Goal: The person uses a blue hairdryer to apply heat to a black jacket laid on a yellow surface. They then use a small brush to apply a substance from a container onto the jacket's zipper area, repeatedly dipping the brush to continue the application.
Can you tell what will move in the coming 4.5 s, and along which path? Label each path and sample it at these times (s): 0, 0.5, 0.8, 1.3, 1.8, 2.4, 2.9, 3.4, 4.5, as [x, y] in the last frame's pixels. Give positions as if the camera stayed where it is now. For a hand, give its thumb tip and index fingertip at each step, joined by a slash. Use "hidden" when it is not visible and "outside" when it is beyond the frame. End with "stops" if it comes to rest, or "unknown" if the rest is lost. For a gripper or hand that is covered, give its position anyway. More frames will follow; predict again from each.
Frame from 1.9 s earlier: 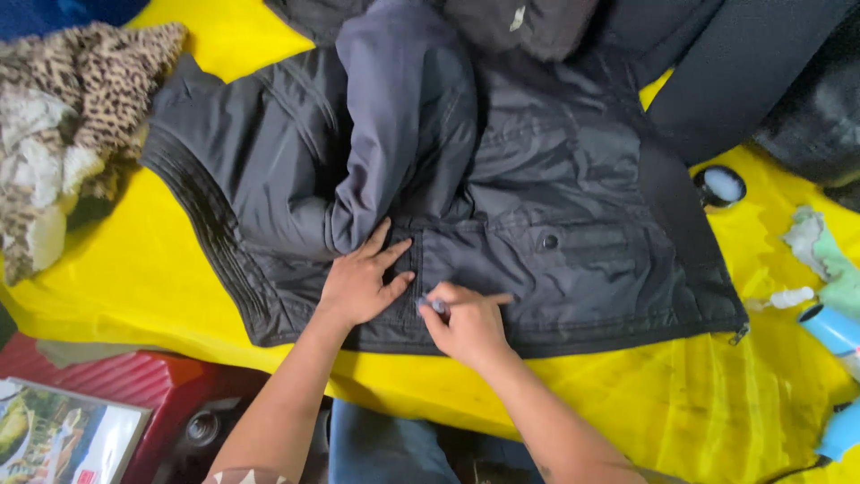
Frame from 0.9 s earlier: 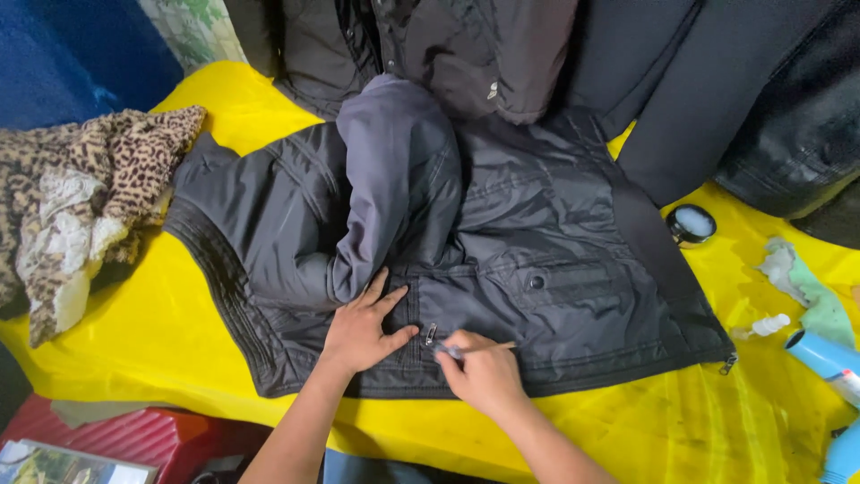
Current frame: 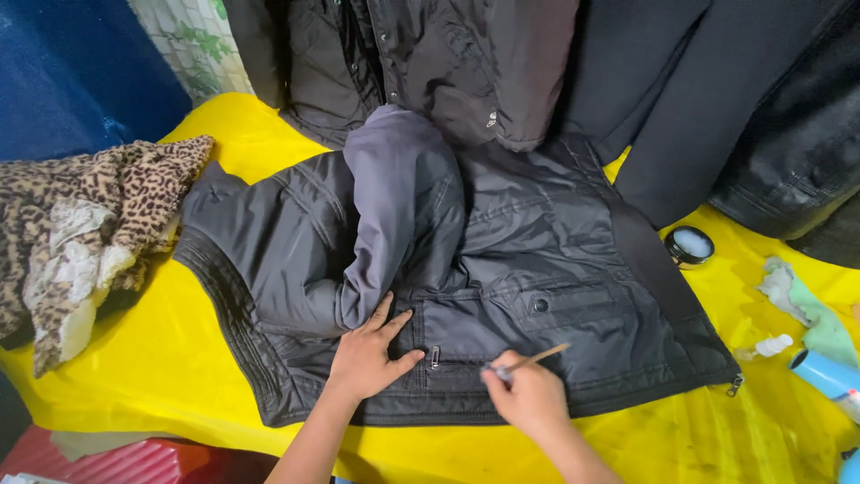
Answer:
thin wooden brush with gray cloth tip: [527, 362] [464, 366] [506, 337] [530, 348] [474, 358] [439, 349] [532, 333] [526, 327] [457, 357]
right hand: [483, 373]/[493, 372] [436, 380]/[446, 378] [460, 365]/[469, 362] [482, 362]/[492, 361] [443, 369]/[453, 362] [426, 370]/[433, 361] [481, 348]/[488, 344] [479, 349]/[487, 346] [422, 370]/[434, 369]

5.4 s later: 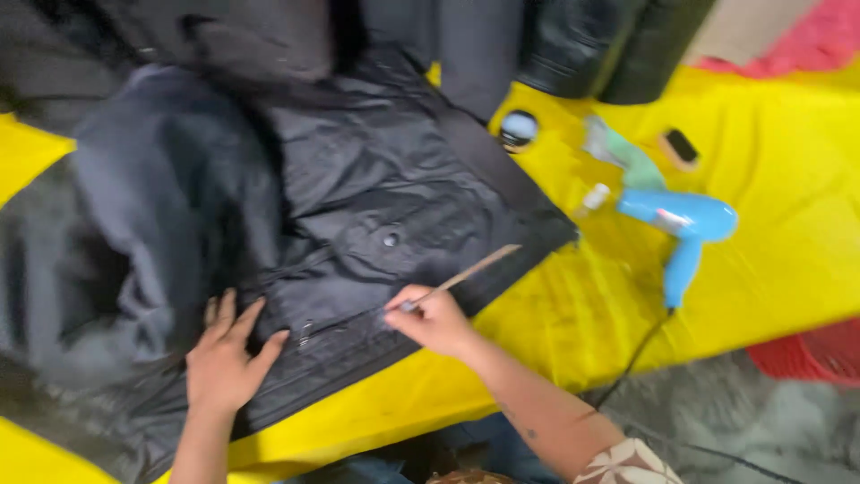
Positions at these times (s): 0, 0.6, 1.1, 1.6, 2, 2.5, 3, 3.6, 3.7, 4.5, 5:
thin wooden brush with gray cloth tip: [457, 278] [681, 151] [554, 91] [532, 114] [529, 109] [528, 103] [525, 107] [523, 115] [535, 104] [484, 241] [488, 257]
left hand: [283, 336]/[262, 301] [376, 330]/[346, 297] [391, 342]/[375, 315] [391, 344]/[375, 316] [390, 343]/[374, 315] [389, 344]/[374, 315] [389, 343]/[373, 316] [388, 346]/[371, 317] [389, 347]/[371, 317] [390, 346]/[372, 319] [387, 353]/[371, 324]
right hand: [391, 316]/[391, 312] [591, 138]/[601, 131] [529, 108]/[526, 103] [528, 140]/[519, 120] [515, 130]/[510, 119] [512, 118]/[532, 107] [510, 119]/[531, 114] [515, 115]/[521, 114] [515, 105]/[514, 104] [450, 244]/[450, 239] [452, 262]/[451, 256]

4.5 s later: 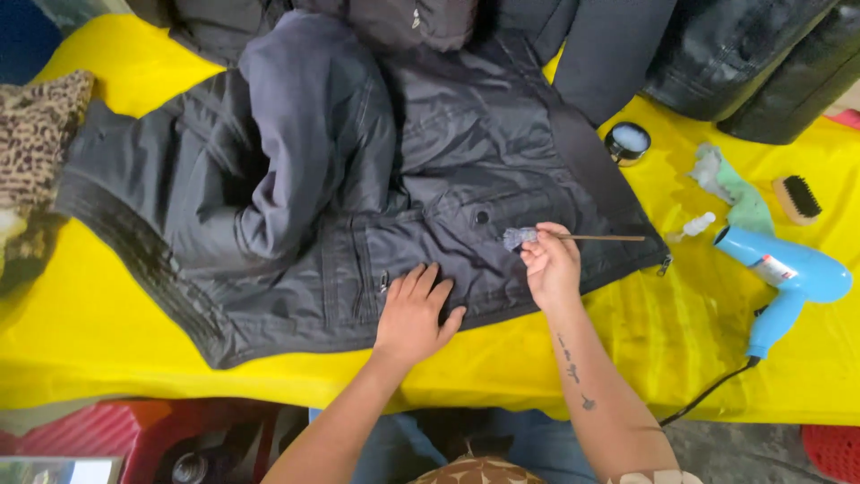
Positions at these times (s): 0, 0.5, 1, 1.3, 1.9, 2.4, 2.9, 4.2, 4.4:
thin wooden brush with gray cloth tip: [574, 238] [576, 253] [576, 255] [579, 260] [579, 253] [564, 271] [478, 269] [450, 252] [453, 250]
left hand: [462, 310]/[450, 282] [457, 315]/[447, 286] [452, 325]/[448, 297] [440, 341]/[441, 305] [438, 334]/[430, 298] [442, 304]/[439, 279] [418, 274]/[418, 250] [412, 276]/[414, 247] [409, 272]/[414, 247]
right hand: [538, 233]/[539, 228] [537, 250]/[538, 243] [543, 249]/[544, 243] [544, 250]/[545, 245] [539, 251]/[540, 247] [524, 276]/[523, 279] [436, 289]/[444, 282] [421, 286]/[440, 283] [419, 272]/[432, 261]

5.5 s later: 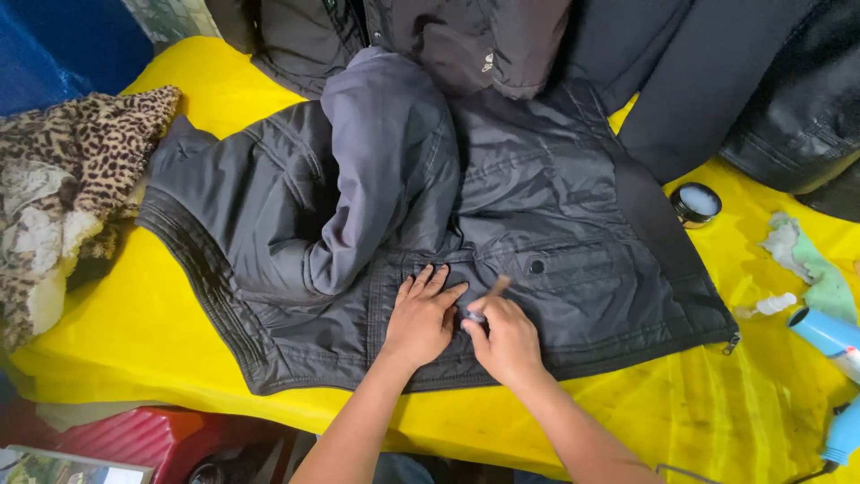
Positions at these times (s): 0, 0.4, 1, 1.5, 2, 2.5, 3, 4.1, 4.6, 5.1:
thin wooden brush with gray cloth tip: [488, 300] [507, 309] [513, 304] [543, 303] [528, 329] [533, 351] [529, 330] [521, 320] [513, 297] [508, 303]
right hand: [468, 322]/[475, 315] [467, 319]/[476, 310] [468, 318]/[479, 309] [476, 331]/[487, 320] [471, 346]/[483, 336] [476, 350]/[485, 339] [475, 338]/[488, 340] [471, 333]/[479, 324] [471, 310]/[477, 301] [468, 318]/[474, 308]

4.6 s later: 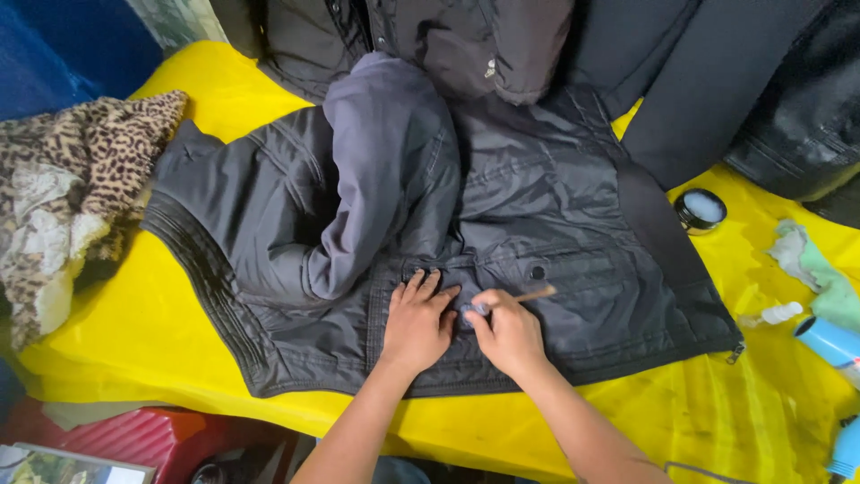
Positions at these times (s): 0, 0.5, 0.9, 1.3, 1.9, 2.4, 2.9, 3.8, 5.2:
thin wooden brush with gray cloth tip: [512, 300] [506, 306] [505, 320] [564, 291] [499, 304] [489, 303] [483, 303] [497, 336] [506, 320]
left hand: [451, 312]/[455, 289] [451, 313]/[456, 290] [451, 313]/[456, 289] [421, 316]/[416, 293] [425, 324]/[415, 292] [421, 321]/[416, 293] stops
right hand: [469, 312]/[476, 303] [466, 320]/[472, 311] [461, 334]/[471, 325] [487, 307]/[491, 298] [450, 325]/[457, 317] [438, 335]/[447, 327] [433, 335]/[442, 327] [436, 340]/[438, 330] [439, 332]/[440, 322]

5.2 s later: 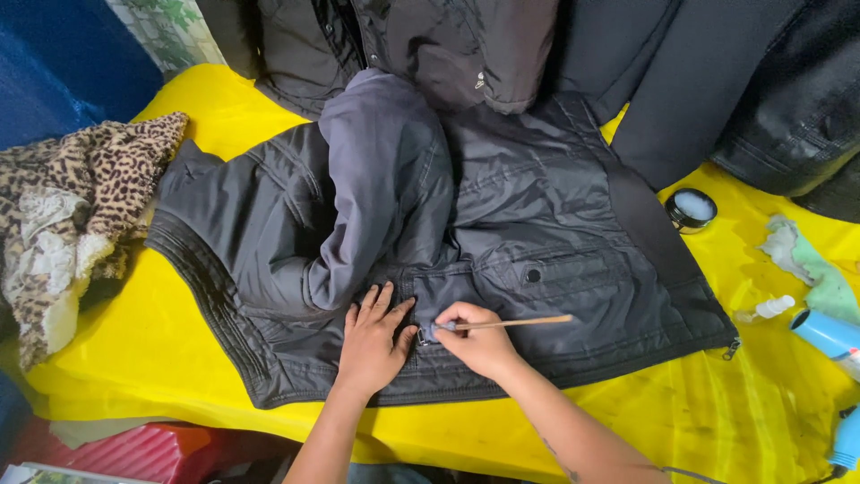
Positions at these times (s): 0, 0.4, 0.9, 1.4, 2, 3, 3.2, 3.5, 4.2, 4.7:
thin wooden brush with gray cloth tip: [501, 323] [512, 329] [513, 322] [501, 326] [485, 365] [484, 357] [479, 385] [487, 353] [486, 356] [436, 312]
right hand: [436, 336]/[436, 327] [436, 343]/[436, 335] [436, 345]/[438, 336] [433, 339]/[434, 334] [427, 347]/[427, 340] [422, 348]/[429, 349] [421, 375]/[428, 374] [424, 351]/[431, 351] [448, 355]/[455, 359] [421, 344]/[429, 334]

